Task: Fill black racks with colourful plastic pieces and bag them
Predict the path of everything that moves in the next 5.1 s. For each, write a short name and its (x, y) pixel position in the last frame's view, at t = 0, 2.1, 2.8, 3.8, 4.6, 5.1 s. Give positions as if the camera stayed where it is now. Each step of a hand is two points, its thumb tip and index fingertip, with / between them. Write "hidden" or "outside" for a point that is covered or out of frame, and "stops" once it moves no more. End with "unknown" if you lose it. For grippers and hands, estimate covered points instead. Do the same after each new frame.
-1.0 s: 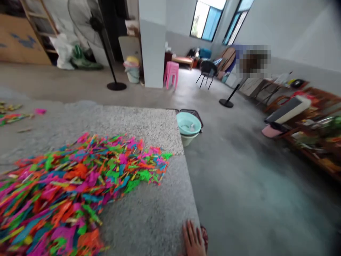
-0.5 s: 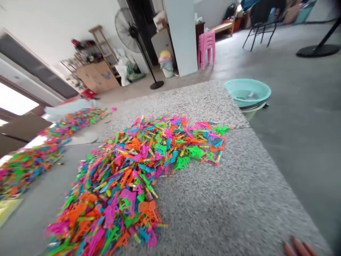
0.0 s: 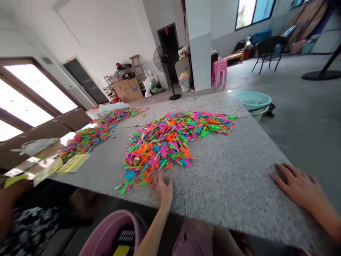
black plastic rack: hidden hidden (188, 200) (253, 197) (244, 209) (246, 204)
yellow card: hidden hidden (182, 210) (231, 198) (234, 234) hidden

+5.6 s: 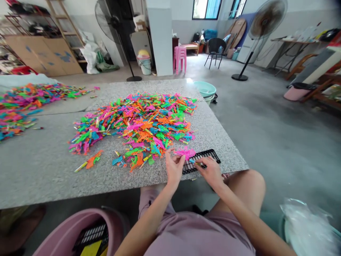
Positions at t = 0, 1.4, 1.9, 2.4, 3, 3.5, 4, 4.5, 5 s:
pink toy gun: (185, 154) (181, 165) (179, 165) (179, 165) (177, 165) (179, 162) (179, 163) (179, 163) hidden
green and blue toy gun: hidden hidden (179, 137) (193, 147) (178, 156) (180, 153) (181, 152) (180, 152) (179, 149)
pink and blue toy gun: hidden (189, 136) (189, 136) (189, 136) (189, 136) (188, 134) (197, 157) (187, 163) (180, 165)
left hand: (183, 153)/(174, 145) (185, 171)/(183, 164) (183, 172)/(183, 169) (183, 173)/(183, 168) (183, 172)/(183, 170) (178, 151)/(182, 146) (180, 153)/(184, 153) (181, 154)/(185, 152) (187, 153)/(185, 151)
right hand: (195, 164)/(195, 164) (195, 165)/(193, 154) (183, 142)/(182, 138) (185, 153)/(187, 151) (181, 160)/(176, 156) (195, 130)/(191, 131) (190, 167)/(194, 168) (185, 167)/(185, 167) (183, 170)/(181, 163)

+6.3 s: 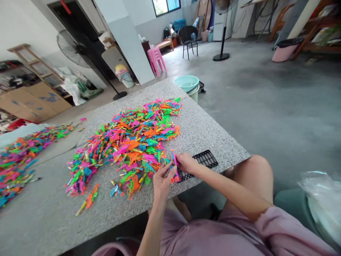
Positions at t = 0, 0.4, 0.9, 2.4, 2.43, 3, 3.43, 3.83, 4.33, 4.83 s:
magenta toy gun: (175, 164) (173, 165) (173, 171) hidden hidden hidden hidden hidden hidden hidden
orange and blue toy gun: hidden hidden hidden (194, 158) (193, 158) (179, 171) (180, 173) (178, 170) stops
green and orange toy gun: hidden hidden hidden hidden hidden hidden hidden (170, 135) (183, 141) (197, 137)
right hand: (176, 163)/(174, 160) (176, 165)/(173, 161) (177, 157)/(172, 153) (185, 169)/(188, 164) (184, 170)/(187, 166) (181, 178)/(180, 171) (186, 174)/(181, 166) (174, 140)/(173, 141) (183, 140)/(182, 139) (205, 141)/(203, 143)

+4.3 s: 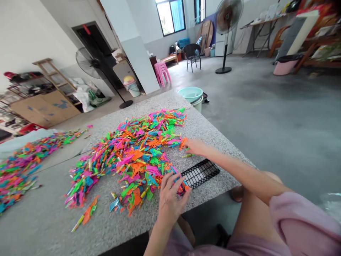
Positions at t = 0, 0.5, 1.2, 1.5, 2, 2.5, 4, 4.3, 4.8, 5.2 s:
green and orange toy gun: (188, 154) (203, 150) (189, 161) (186, 169) (179, 171) (176, 169) hidden hidden hidden hidden
orange toy gun: (183, 143) (183, 143) (183, 143) (183, 143) (183, 143) (182, 145) (186, 179) (181, 178) (180, 179) (180, 183)
left hand: (186, 188)/(185, 179) (186, 188)/(185, 179) (185, 188)/(185, 180) (184, 188)/(185, 180) (184, 188)/(185, 179) (183, 192)/(184, 181) (183, 188)/(183, 176) (183, 187)/(183, 172) (183, 186)/(185, 173) (179, 186)/(182, 175)
right hand: (188, 153)/(187, 151) (211, 154)/(210, 156) (186, 172)/(188, 168) (182, 175)/(181, 171) (176, 174)/(176, 173) (185, 145)/(181, 143) (188, 186)/(187, 184) (186, 185)/(184, 183) (185, 186)/(184, 185) (176, 154)/(177, 153)

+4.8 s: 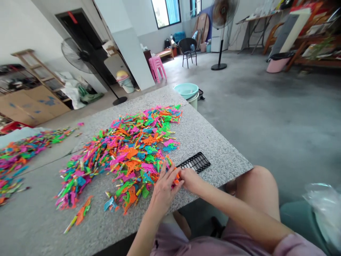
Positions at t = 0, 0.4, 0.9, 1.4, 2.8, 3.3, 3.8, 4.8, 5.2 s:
pink and green toy gun: (170, 147) (167, 150) (171, 149) (189, 148) (170, 168) hidden hidden hidden hidden
blue toy gun: hidden hidden hidden (168, 151) (174, 141) (184, 173) (178, 175) (173, 175) (177, 174)
green and pink toy gun: hidden hidden hidden hidden hidden hidden (167, 139) (179, 150) (185, 156)
right hand: (182, 182)/(181, 182) (173, 151)/(173, 150) (176, 149)/(176, 151) (186, 156)/(192, 147) (180, 148)/(175, 143) (184, 181)/(180, 161) (183, 182)/(177, 163) unknown

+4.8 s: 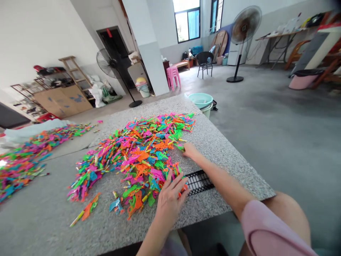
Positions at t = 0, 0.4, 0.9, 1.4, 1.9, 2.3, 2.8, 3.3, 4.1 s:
green and pink toy gun: (193, 160) (200, 167) (188, 170) (185, 172) hidden hidden hidden hidden hidden
green toy gun with gold barrel: hidden hidden hidden (181, 139) (197, 151) (190, 180) (189, 183) (187, 187) (184, 193)
left hand: (187, 191)/(188, 179) (187, 191)/(189, 179) (188, 188)/(190, 178) (185, 191)/(188, 178) (185, 191)/(189, 175) (187, 191)/(190, 174) (189, 192)/(190, 175) (189, 191)/(192, 181) (185, 205)/(190, 196)

